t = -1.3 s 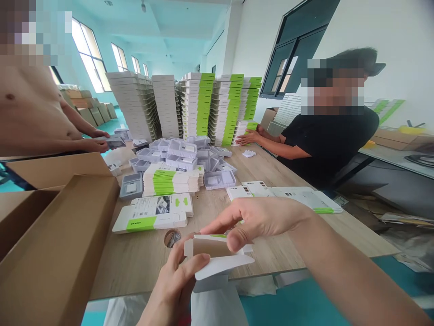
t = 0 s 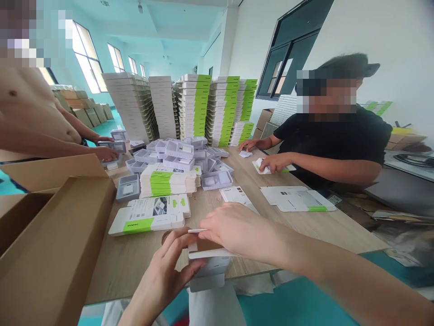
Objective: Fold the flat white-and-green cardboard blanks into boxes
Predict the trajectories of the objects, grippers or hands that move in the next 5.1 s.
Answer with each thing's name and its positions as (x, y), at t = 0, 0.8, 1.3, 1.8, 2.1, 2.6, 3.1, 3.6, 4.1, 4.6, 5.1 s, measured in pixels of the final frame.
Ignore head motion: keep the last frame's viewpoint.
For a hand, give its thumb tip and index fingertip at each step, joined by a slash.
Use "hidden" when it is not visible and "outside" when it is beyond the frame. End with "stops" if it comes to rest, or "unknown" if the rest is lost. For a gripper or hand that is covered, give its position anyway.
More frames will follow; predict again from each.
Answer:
white-and-green cardboard box: (209, 254) (206, 250) (209, 249) (210, 224) (201, 220) (199, 225) (201, 222) (195, 219) (200, 226) (208, 228) (206, 226)
left hand: (198, 256)/(199, 238) (192, 254)/(211, 229) (188, 255)/(209, 220) (186, 227)/(206, 214) (193, 230)/(198, 215) (182, 227)/(182, 208) (188, 225)/(183, 227) (177, 217)/(170, 218) (184, 219)/(183, 221) (194, 215)/(192, 211) (209, 234)/(191, 203)
right hand: (201, 232)/(211, 242) (225, 231)/(221, 229) (219, 223)/(216, 236) (240, 224)/(225, 222) (223, 219)/(215, 230) (217, 235)/(203, 229) (216, 224)/(212, 217) (208, 225)/(211, 224) (216, 224)/(212, 226) (219, 225)/(218, 222) (228, 222)/(213, 222)

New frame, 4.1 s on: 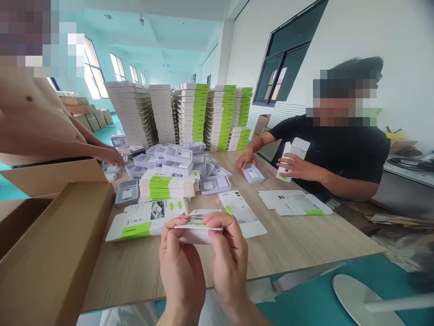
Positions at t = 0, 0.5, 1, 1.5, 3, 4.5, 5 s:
white-and-green cardboard box: (198, 229) (205, 232) (203, 228) (208, 222) (206, 231) (204, 244) (204, 231)
left hand: (183, 223)/(181, 225) (192, 218)/(191, 214) (207, 237)/(190, 207) (214, 233)/(208, 219) (202, 236)/(199, 223) (188, 234)/(192, 236) (181, 220)/(195, 220)
right hand: (214, 227)/(209, 229) (217, 228)/(215, 225) (225, 225)/(211, 225) (200, 230)/(198, 221) unknown

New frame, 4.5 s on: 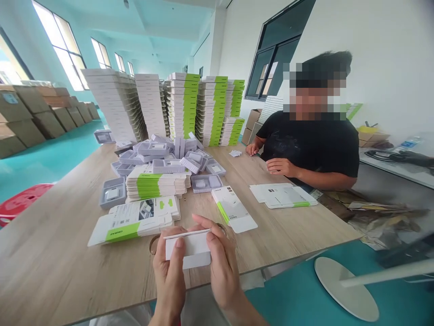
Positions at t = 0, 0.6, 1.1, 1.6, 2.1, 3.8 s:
white-and-green cardboard box: (191, 247) (191, 232) (191, 225) (186, 226) (187, 226) (235, 189)
white-and-green cardboard box: (134, 221) (134, 221) (134, 221) (134, 221) (134, 221) (174, 257)
left hand: (177, 234)/(182, 235) (170, 219)/(186, 219) unknown
right hand: (210, 230)/(193, 216) (209, 217)/(194, 207) (205, 216)/(202, 207) (206, 215)/(197, 208) (204, 218)/(202, 206) (205, 228)/(198, 210)

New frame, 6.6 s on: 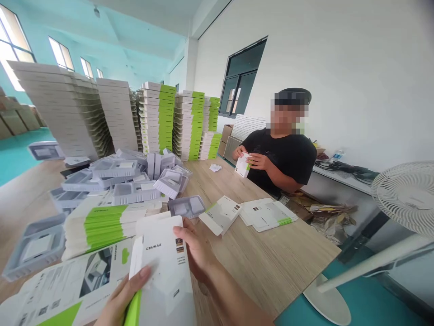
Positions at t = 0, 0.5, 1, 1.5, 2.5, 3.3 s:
white-and-green cardboard box: (159, 272) (149, 257) (159, 237) (164, 272) (166, 270) outside
left hand: (149, 261)/(153, 254) (142, 245)/(145, 244) (151, 252)/(152, 245) (148, 258)/(127, 225) (151, 286)/(124, 254) outside
right hand: (175, 225)/(174, 223) (159, 235)/(168, 255) (170, 225)/(172, 242) (169, 236)/(168, 209) (188, 252)/(188, 222) (230, 324)/outside

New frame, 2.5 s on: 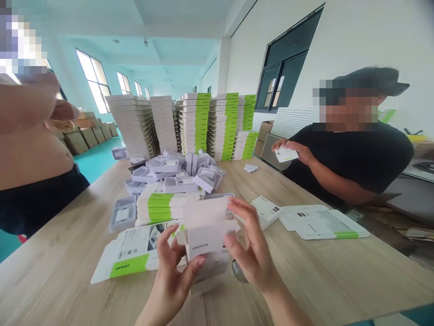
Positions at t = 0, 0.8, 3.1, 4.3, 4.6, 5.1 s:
white-and-green cardboard box: (207, 243) (218, 286) (197, 301) (205, 275) (205, 274) (204, 279)
left hand: (196, 252)/(175, 227) (189, 294)/(185, 270) (175, 283)/(191, 263) (197, 240)/(184, 264) (207, 237)/(192, 253) (209, 240)/(191, 255)
right hand: (225, 232)/(225, 209) (264, 294)/(249, 320) (211, 271)/(204, 264) (219, 242)/(226, 238) (223, 237)/(225, 234) (212, 240)/(219, 254)

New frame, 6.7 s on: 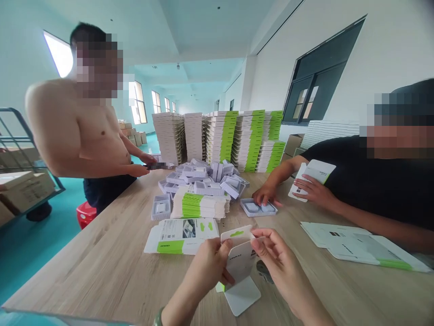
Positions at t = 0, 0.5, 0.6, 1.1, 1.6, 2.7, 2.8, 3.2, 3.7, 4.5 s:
white-and-green cardboard box: (237, 260) (242, 262) (244, 261) (244, 257) (244, 261) (241, 254) (241, 252) (242, 252) (240, 250) (239, 255)
left hand: (232, 237)/(234, 255) (226, 227)/(234, 254) (231, 228)/(239, 251) (234, 246)/(226, 230) (235, 247)/(242, 237) (224, 229)/(231, 233) (225, 230)/(233, 234) (226, 229)/(227, 234) (230, 238)/(229, 241) (221, 239)/(227, 234)
right hand: (250, 234)/(249, 236) (257, 234)/(247, 237) (255, 233)/(248, 230) (251, 231)/(246, 230) (258, 234)/(245, 228) (254, 232)/(254, 235) (252, 232)/(250, 233) (253, 234)/(251, 240) (251, 238)/(251, 244) (261, 238)/(237, 238)

